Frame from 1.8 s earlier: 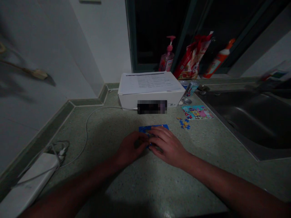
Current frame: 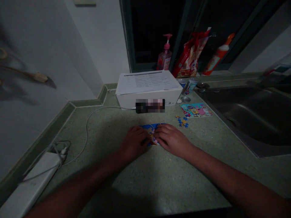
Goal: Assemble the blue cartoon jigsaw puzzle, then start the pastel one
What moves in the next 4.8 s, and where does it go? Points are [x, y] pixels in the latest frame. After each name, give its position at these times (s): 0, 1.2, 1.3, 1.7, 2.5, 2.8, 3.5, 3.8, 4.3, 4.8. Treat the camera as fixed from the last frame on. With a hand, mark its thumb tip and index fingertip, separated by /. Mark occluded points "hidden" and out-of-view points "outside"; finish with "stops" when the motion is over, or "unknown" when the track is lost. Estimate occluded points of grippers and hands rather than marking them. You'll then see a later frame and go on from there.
left hand: [149, 139]/[150, 141] [149, 141]/[151, 142] [149, 141]/[151, 142] [149, 141]/[153, 142] [139, 131]/[142, 131] [128, 121]/[130, 122] [131, 123]/[132, 124] [132, 125]/[133, 125] [134, 129]/[137, 123] [135, 131]/[138, 125]
right hand: [157, 138]/[152, 139] [157, 139]/[153, 138] [157, 138]/[153, 138] [157, 139]/[153, 138] [158, 135]/[155, 136] [168, 125]/[164, 125] stops

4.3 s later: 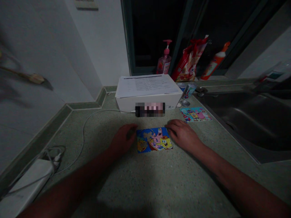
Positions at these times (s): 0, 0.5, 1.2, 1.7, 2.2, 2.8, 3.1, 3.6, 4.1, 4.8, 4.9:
blue and yellow jigsaw piece: [178, 121] [178, 121] [178, 121] [178, 121] [178, 121] [177, 121] [172, 124] [153, 146] [151, 149] stops
left hand: [133, 134]/[136, 127] [135, 135]/[138, 129] [133, 133]/[135, 128] [133, 133]/[135, 128] [133, 133]/[136, 128] [133, 133]/[136, 129] [134, 133]/[137, 130] [149, 152]/[154, 149] [149, 151]/[152, 150] stops
right hand: [170, 129]/[165, 128] [170, 129]/[165, 128] [191, 121]/[188, 120] [190, 128]/[185, 130] [179, 121]/[178, 121] [180, 122]/[181, 124] [174, 126]/[175, 126] [156, 146]/[154, 147] [155, 148]/[154, 149] [154, 150]/[152, 146] [154, 151]/[152, 145]

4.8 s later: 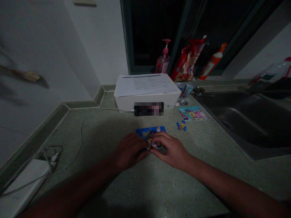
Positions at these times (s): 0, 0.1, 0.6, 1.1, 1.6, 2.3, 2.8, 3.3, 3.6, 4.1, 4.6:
blue and yellow jigsaw piece: [149, 149] [149, 149] [149, 148] [149, 148] [150, 141] [145, 140] [143, 139] [145, 138] stops
left hand: [149, 150]/[149, 148] [149, 151]/[150, 148] [150, 152]/[149, 149] [149, 150]/[150, 150] [142, 142]/[145, 141] [131, 130]/[134, 128] stops
right hand: [152, 149]/[151, 145] [152, 149]/[151, 144] [153, 149]/[150, 146] [153, 149]/[152, 146] [156, 145]/[152, 141] [148, 145]/[145, 144] [146, 145]/[143, 144] [150, 143]/[147, 143] stops

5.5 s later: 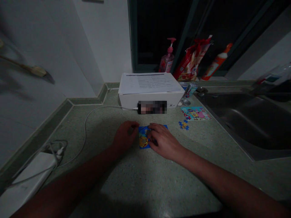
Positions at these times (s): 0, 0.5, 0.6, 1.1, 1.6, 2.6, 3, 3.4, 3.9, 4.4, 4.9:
mostly yellow jigsaw piece: [185, 125] [185, 125] [185, 125] [185, 125] [185, 125] [185, 125] [185, 125] [185, 125] [185, 125] [187, 124] [166, 131]
left hand: [135, 128]/[138, 127] [135, 128]/[138, 127] [135, 128]/[138, 127] [135, 128]/[138, 127] [136, 128]/[139, 128] [135, 128]/[138, 127] [134, 128]/[136, 127] [135, 128]/[137, 127] [135, 128]/[137, 127] [135, 128]/[137, 127] [145, 138]/[147, 136]
right hand: [150, 141]/[148, 140] [150, 141]/[148, 141] [150, 141]/[148, 141] [150, 141]/[148, 140] [150, 139]/[147, 141] [175, 120]/[171, 119] [186, 125]/[181, 126] [186, 123]/[180, 123] [187, 123]/[183, 124] [188, 125]/[188, 127] [163, 133]/[167, 133]

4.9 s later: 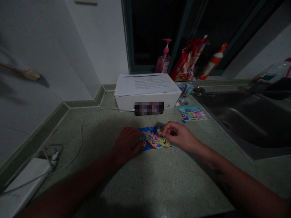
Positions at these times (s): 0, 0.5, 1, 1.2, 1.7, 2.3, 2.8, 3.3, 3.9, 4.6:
mostly yellow jigsaw piece: [161, 133] [150, 144] [150, 144] [150, 144] [149, 142] [149, 143] [149, 145] [149, 145] [148, 145] [148, 147]
left hand: [142, 140]/[144, 137] [147, 148]/[152, 147] [146, 147]/[152, 148] [146, 147]/[152, 148] [145, 144]/[149, 143] [146, 146]/[148, 144] [147, 147]/[149, 145] stops
right hand: [160, 135]/[164, 134] [147, 146]/[153, 145] [149, 145]/[153, 144] [150, 146]/[153, 144] [151, 144]/[152, 144] [153, 144]/[153, 145] [152, 146]/[154, 147] [153, 147]/[153, 147] [153, 146]/[153, 148] [151, 149]/[151, 150]

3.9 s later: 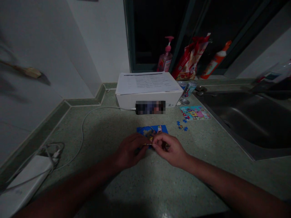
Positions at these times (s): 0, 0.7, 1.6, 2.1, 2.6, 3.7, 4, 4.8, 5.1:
left hand: [147, 147]/[152, 145] [147, 147]/[151, 147] [148, 150]/[151, 149] [148, 150]/[150, 150] [141, 138]/[142, 138] [143, 141]/[143, 142] [147, 146]/[149, 145] [148, 146]/[149, 146] [150, 151]/[150, 148]
right hand: [154, 145]/[154, 147] [152, 148]/[152, 149] [154, 147]/[152, 148] [154, 147]/[153, 149] [156, 143]/[151, 144] [155, 143]/[151, 144] [152, 145]/[149, 143] [153, 145]/[151, 145] [154, 146]/[152, 147]

